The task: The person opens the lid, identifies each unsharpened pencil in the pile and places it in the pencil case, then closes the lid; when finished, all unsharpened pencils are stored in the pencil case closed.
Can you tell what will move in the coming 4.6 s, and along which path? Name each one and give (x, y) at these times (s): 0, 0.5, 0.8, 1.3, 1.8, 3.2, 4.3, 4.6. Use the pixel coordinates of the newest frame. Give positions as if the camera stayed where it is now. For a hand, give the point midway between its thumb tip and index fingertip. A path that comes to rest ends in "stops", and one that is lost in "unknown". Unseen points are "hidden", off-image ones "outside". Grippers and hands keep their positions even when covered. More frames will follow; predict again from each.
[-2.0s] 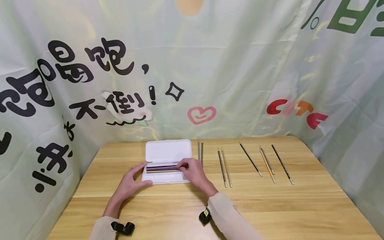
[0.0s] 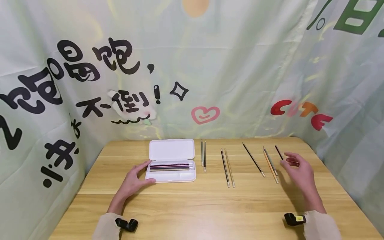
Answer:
dark blue unsharpened pencil: (285, 163) (286, 164) (284, 164) (276, 156) (254, 154) (196, 159) (169, 168) (170, 170)
right hand: (287, 159) (292, 169) (294, 170) (288, 164) (267, 161) (210, 162) (180, 167) (181, 163)

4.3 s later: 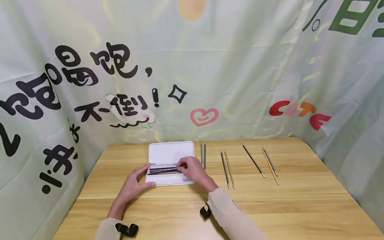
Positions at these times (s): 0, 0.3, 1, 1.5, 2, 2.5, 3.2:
white pencil case: (171, 163) (171, 163) (171, 163) (171, 166) (170, 173) stops
right hand: (180, 169) (181, 165) (197, 141) (196, 146) (195, 163) (194, 168) (195, 172)

